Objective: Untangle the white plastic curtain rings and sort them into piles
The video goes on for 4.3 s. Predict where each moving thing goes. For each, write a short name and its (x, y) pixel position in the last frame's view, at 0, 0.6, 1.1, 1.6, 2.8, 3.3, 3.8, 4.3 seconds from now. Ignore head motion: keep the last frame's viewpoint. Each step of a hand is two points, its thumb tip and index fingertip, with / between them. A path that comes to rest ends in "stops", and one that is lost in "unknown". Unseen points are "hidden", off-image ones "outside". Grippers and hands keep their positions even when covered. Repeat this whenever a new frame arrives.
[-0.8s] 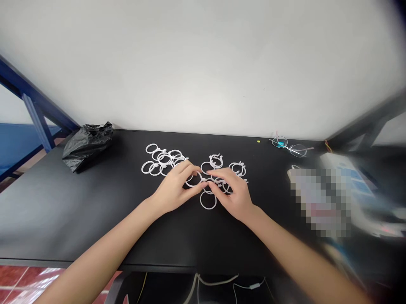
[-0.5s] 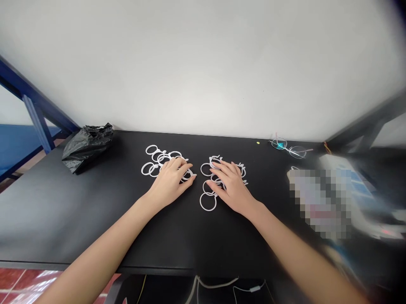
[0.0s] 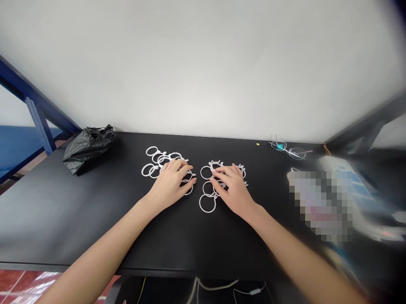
white plastic curtain ring: (216, 169) (209, 173) (205, 179) (199, 184) (197, 183) (197, 185) (193, 179) (190, 178)
left hand: (194, 177)/(194, 169) (201, 183)/(207, 168) (203, 179)/(206, 172) (197, 172)/(202, 172) (204, 191)/(203, 178) (207, 194)/(202, 179) (203, 184)/(200, 172) (195, 180)/(197, 172)
right hand: (213, 179)/(210, 177) (215, 183)/(210, 182) (209, 191)/(201, 192) (214, 184)/(207, 178) (212, 185)/(208, 187) (212, 185)/(208, 185) (217, 178)/(211, 175) (211, 181)/(209, 175)

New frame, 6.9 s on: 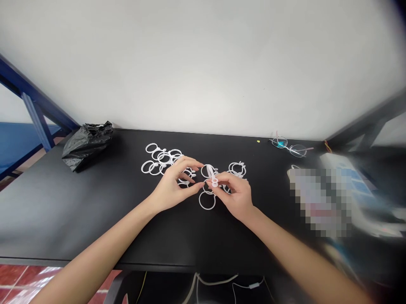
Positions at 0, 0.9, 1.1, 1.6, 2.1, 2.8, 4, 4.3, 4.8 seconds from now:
white plastic curtain ring: (211, 174) (204, 178) (203, 176) (196, 186) (197, 186) (188, 174) hidden hidden hidden
white plastic curtain ring: (207, 171) (207, 171) (207, 171) (207, 171) (207, 171) (207, 171) (198, 178) stops
left hand: (202, 184)/(206, 169) (206, 189)/(208, 171) (205, 185)/(208, 171) (207, 187)/(204, 185) (207, 187)/(203, 185) (193, 175)/(191, 165) (205, 186)/(195, 185) (204, 187)/(204, 183) (205, 190)/(204, 170)
right hand: (211, 184)/(210, 185) (210, 181)/(216, 172) (214, 176)/(214, 176) (207, 189)/(205, 186) (207, 188)/(205, 187) (204, 187)/(201, 184) (212, 186)/(208, 179) stops

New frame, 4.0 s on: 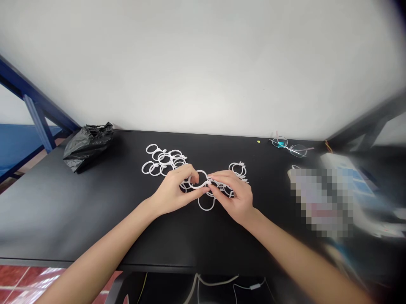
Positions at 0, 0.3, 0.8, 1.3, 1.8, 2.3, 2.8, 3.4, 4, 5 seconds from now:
white plastic curtain ring: (199, 179) (199, 179) (198, 181) (197, 182) (196, 182) (189, 176) hidden hidden hidden hidden
white plastic curtain ring: (220, 179) (220, 179) (220, 179) (220, 179) (220, 179) (220, 179) (220, 180) (217, 178) (203, 172) (196, 184)
left hand: (206, 187)/(195, 186) (204, 188)/(204, 184) (206, 190)/(204, 171) (204, 188)/(203, 180) (205, 187)/(203, 180) (196, 178)/(199, 164) (193, 177)/(198, 170) (196, 179)/(203, 171) (200, 181)/(199, 182) (206, 191)/(202, 181)
right hand: (213, 187)/(208, 180) (212, 189)/(209, 181) (212, 186)/(207, 183) (211, 186)/(207, 186) (211, 186)/(207, 187) (215, 177)/(212, 171) (214, 179)/(208, 175) (215, 177)/(210, 176) (214, 181)/(210, 175) (209, 188)/(204, 184)

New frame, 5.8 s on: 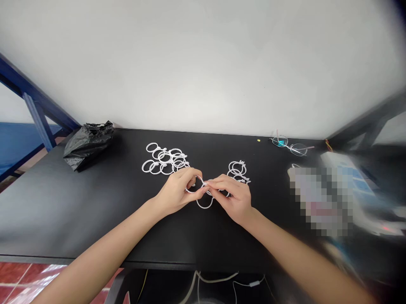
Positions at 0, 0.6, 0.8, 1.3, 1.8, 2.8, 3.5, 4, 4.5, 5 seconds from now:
white plastic curtain ring: (195, 184) (188, 176) hidden hidden hidden hidden hidden hidden hidden hidden
white plastic curtain ring: (204, 198) (204, 198) (204, 199) (204, 195) (206, 187) (198, 179) (196, 185) (196, 185) (191, 180) (191, 179)
left hand: (206, 186)/(201, 182) (193, 169)/(195, 165) (195, 171)/(195, 165) (195, 173)/(197, 166) (205, 178)/(207, 177) (202, 178)/(205, 171) (208, 188)/(203, 181) (208, 188)/(203, 182) (204, 180)/(199, 177) (203, 184)/(197, 176)
right hand: (211, 188)/(206, 187) (200, 196)/(205, 194) (204, 191)/(205, 193) (207, 184)/(207, 190) (213, 180)/(211, 183) (210, 184)/(206, 184) (208, 189)/(206, 192) stops

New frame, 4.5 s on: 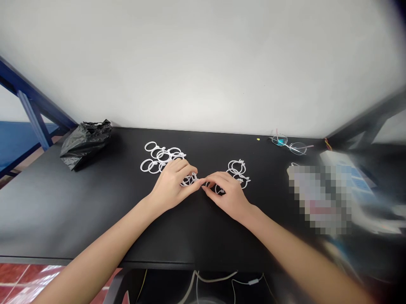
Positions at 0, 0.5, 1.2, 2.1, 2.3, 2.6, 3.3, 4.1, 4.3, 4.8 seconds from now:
white plastic curtain ring: (213, 187) (209, 186) (210, 170) (201, 177) (203, 177) (201, 176) (197, 180) (194, 180) (194, 180) (191, 174)
left hand: (203, 179)/(197, 176) (202, 183)/(196, 175) (200, 180)/(202, 164) (197, 175)/(200, 177) (196, 175)/(200, 177) (194, 174)/(199, 174) (202, 183)/(201, 175) (202, 184)/(200, 178) (203, 184)/(201, 177) (201, 180)/(200, 167)
right hand: (206, 185)/(203, 184) (205, 187)/(200, 186) (212, 178)/(207, 178) (213, 179)/(210, 170) (214, 177)/(210, 171) (214, 178)/(210, 179) (210, 186)/(205, 181) (210, 184)/(204, 186) (209, 184)/(204, 185) (225, 164)/(225, 155)

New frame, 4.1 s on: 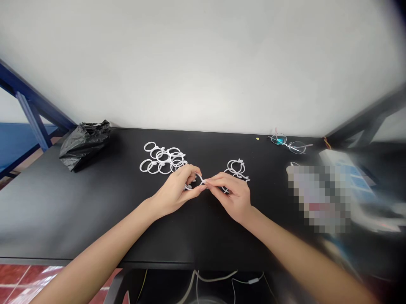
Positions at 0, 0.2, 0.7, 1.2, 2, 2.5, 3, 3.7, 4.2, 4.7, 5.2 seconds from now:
white plastic curtain ring: (234, 166) (234, 166) (234, 166) (232, 168) (225, 165) (208, 178) (202, 174) (195, 178) (194, 178) stops
white plastic curtain ring: (220, 187) (220, 187) (220, 187) (219, 189) (218, 197) stops
left hand: (202, 184)/(200, 178) (203, 184)/(201, 177) (201, 180)/(200, 167) (196, 178)/(198, 169) (199, 180)/(199, 169) (207, 187)/(206, 184) (201, 181)/(202, 174) (201, 182)/(200, 177) (202, 181)/(199, 177) (201, 180)/(200, 168) (197, 178)/(203, 168)
right hand: (210, 184)/(204, 186) (209, 184)/(204, 185) (225, 164)/(224, 155) (227, 166)/(225, 157) (232, 161)/(228, 157) (216, 174)/(214, 175) (215, 176)/(209, 174) (210, 184)/(202, 180) (212, 183)/(202, 181) (216, 172)/(212, 169) (213, 175)/(208, 173)

